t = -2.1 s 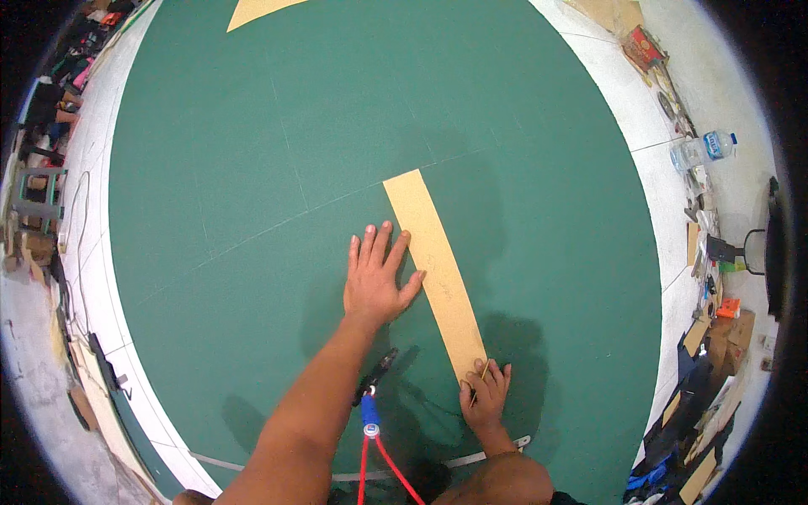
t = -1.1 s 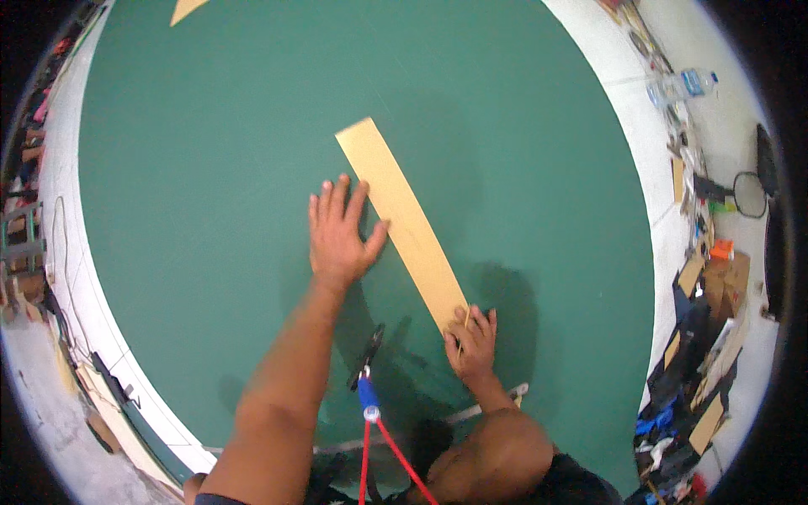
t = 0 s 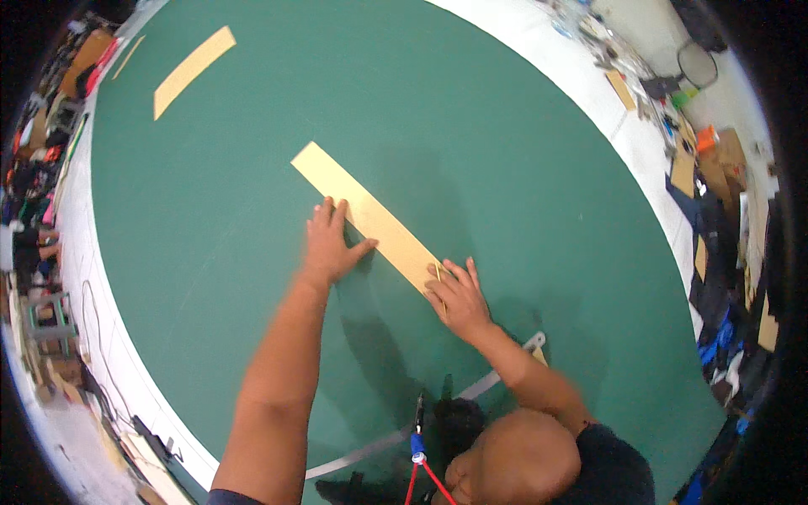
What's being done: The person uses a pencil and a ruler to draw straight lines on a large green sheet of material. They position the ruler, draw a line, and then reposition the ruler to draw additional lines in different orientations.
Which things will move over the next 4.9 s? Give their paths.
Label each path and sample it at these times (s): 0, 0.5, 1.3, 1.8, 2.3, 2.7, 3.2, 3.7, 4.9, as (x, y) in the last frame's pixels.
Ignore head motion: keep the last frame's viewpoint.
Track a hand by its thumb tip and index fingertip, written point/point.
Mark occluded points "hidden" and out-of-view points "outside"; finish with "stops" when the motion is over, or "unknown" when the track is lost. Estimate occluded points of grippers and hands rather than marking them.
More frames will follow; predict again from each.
long tan cardboard strip: (372, 218) (377, 217) (376, 224) (373, 217) (374, 219) (374, 219) (373, 218) (375, 215) (487, 130)
thin yellow pencil: (441, 280) (446, 285) (442, 284) (458, 258) (463, 289) (456, 289) (459, 279) (420, 278) (549, 165)
left hand: (372, 243)/(340, 202) (350, 196)/(318, 159) (347, 195)/(319, 156) (426, 284)/(416, 250) (433, 290)/(416, 250) (431, 290)/(414, 249) (431, 291)/(414, 252) (391, 256)/(387, 241) (384, 230)/(362, 208)
right hand: (428, 295)/(429, 285) (435, 299)/(435, 289) (432, 300)/(432, 289) (449, 286)/(448, 266) (456, 291)/(455, 285) (452, 292)/(452, 287) (456, 285)/(456, 281) (413, 294)/(414, 275) (535, 166)/(543, 161)

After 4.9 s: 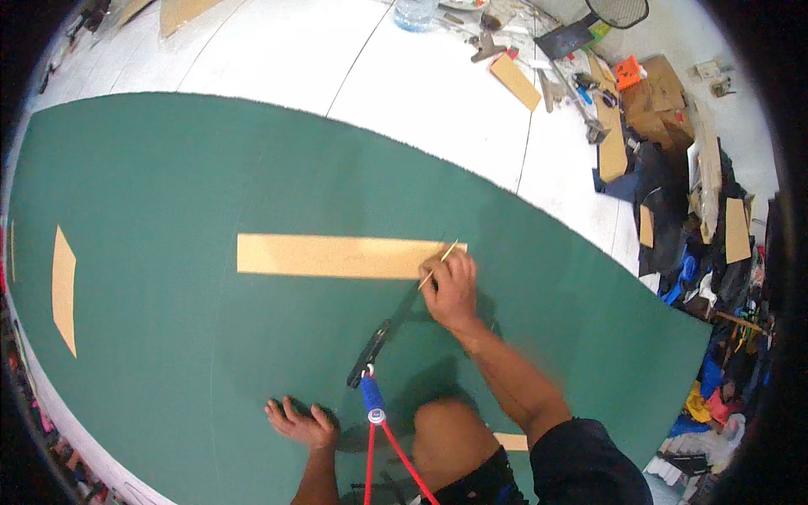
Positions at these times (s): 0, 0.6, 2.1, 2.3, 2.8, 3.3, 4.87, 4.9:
long tan cardboard strip: (351, 256) (369, 202) (355, 168) (356, 167) (362, 168) (379, 159) (389, 163) (390, 165)
thin yellow pencil: (438, 265) (444, 235) (468, 237) (468, 237) (469, 238) (485, 233) hidden hidden
left hand: (311, 406)/(284, 397) (301, 405)/(278, 400) (337, 187)/(300, 166) (337, 185)/(300, 168) (332, 188)/(296, 166) (325, 187)/(289, 165) (318, 187)/(287, 164) (318, 188)/(287, 164)
right hand: (423, 275)/(430, 264) (426, 247)/(430, 235) (456, 240)/(458, 235) (455, 241)/(458, 235) (449, 241)/(453, 236) (470, 233)/(471, 224) (453, 247)/(454, 230) (443, 248)/(444, 231)

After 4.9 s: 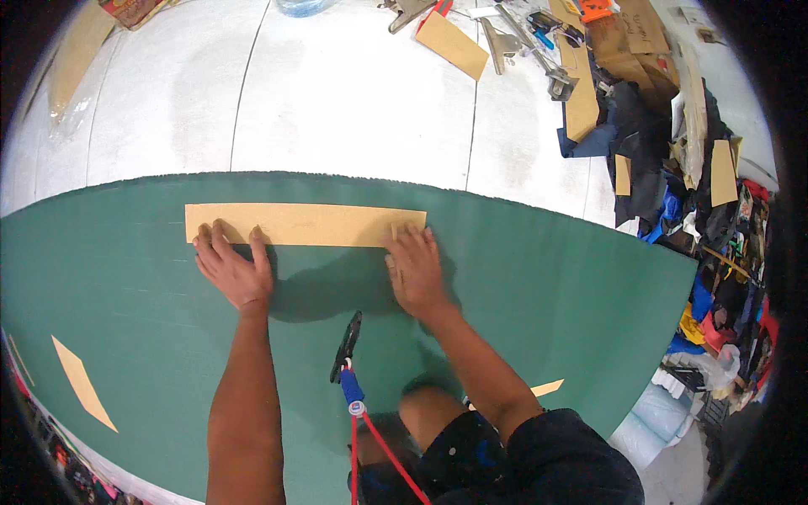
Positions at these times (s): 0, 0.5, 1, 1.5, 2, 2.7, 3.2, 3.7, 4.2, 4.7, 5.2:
long tan cardboard strip: (307, 225) (481, 252) (522, 249) (518, 250) (512, 381) stops
long steel ruler: hidden hidden hidden (424, 452) (424, 452) (408, 451) (374, 457) (379, 459) (378, 462) (378, 462) (379, 451)
thin yellow pencil: hidden hidden (527, 293) (485, 326) (422, 367) (434, 395) (395, 380) (401, 379) (401, 383) stops
left hand: (253, 233)/(214, 222) (232, 231)/(202, 221) (306, 433)/(287, 430) outside (432, 477)/(420, 482) (395, 474)/(384, 485) (376, 481)/(363, 489) (378, 485)/(372, 491) stops
right hand: (394, 259)/(391, 239) (517, 310)/(519, 297) (519, 296)/(526, 288) (502, 264)/(507, 251) (434, 376)/(424, 367) (449, 399)/(435, 400) (409, 382)/(393, 379) (414, 380)/(397, 378) (415, 384)/(396, 381) stops

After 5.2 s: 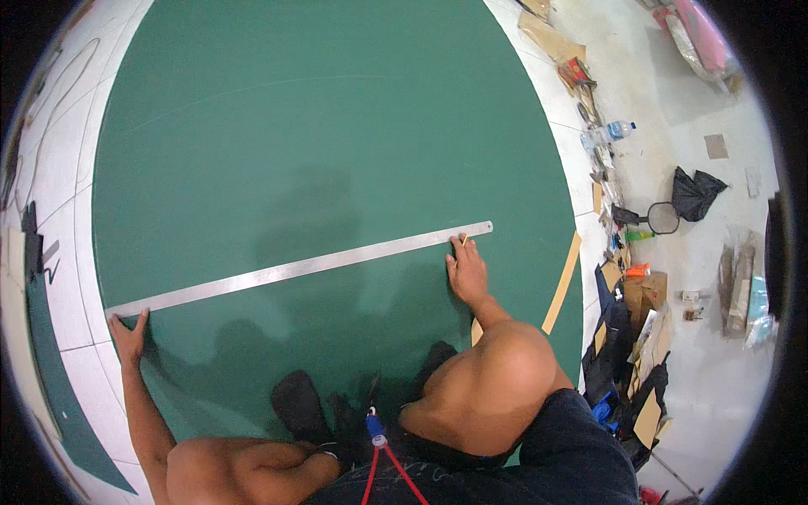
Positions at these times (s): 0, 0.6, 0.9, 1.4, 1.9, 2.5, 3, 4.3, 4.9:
long steel ruler: (300, 268) (304, 264) (307, 263) (278, 269) (288, 265) (265, 271) (250, 277) (291, 272) (304, 276)
thin yellow pencil: (465, 240) (458, 238) (461, 237) (468, 236) (470, 231) (470, 229) hidden hidden (449, 230)
right hand: (450, 258)/(455, 238) (446, 257)/(451, 234) (447, 258)/(453, 234) (460, 254)/(460, 232) (463, 249)/(463, 227) (464, 249)/(463, 228) (304, 195)/(299, 185) (200, 288)/(203, 283) (451, 222)/(454, 224)

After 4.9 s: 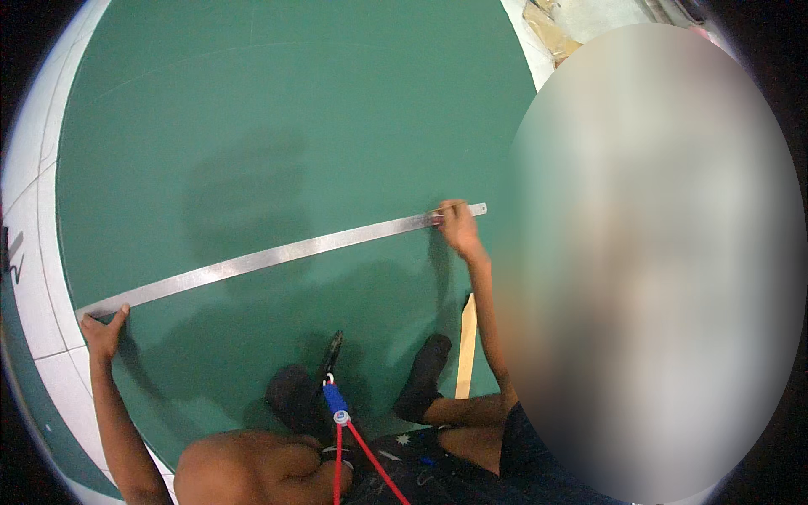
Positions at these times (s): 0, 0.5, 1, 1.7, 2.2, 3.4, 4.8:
long steel ruler: (284, 254) (271, 256) (275, 252) (303, 233) (417, 222) (463, 206) (458, 209)
thin yellow pencil: (439, 211) (385, 221) (383, 226) (380, 233) hidden (518, 206) (524, 210)
left hand: (123, 310)/(85, 315) (125, 314)/(87, 321) (126, 309)/(86, 318) (136, 301)/(99, 304) (263, 303)/(224, 270) (375, 230)/(367, 213) (355, 235)/(348, 220)
right hand: (443, 203)/(444, 205) (384, 222)/(388, 218) (166, 276)/(159, 266) (361, 258)/(361, 243) (504, 234)/(506, 230) (511, 200)/(513, 198) (515, 204)/(519, 200)

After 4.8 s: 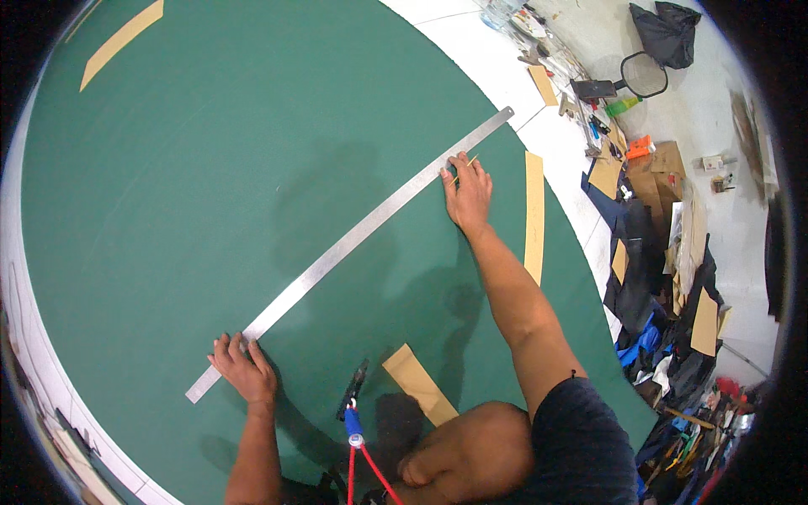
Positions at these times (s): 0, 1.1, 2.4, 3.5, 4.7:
long steel ruler: (346, 245) (335, 262) (339, 247) (355, 239) (331, 253)
thin yellow pencil: (465, 169) (473, 166) (322, 261) (510, 109) hidden
left hand: (250, 344)/(236, 334) (261, 343)/(243, 336) (349, 312)/(318, 279) (343, 319)/(315, 284) (301, 346)/(269, 316)
right hand: (444, 172)/(453, 159) (452, 170)/(460, 155) (312, 269)/(309, 264) (501, 108)/(503, 110) (465, 229)/(468, 227)

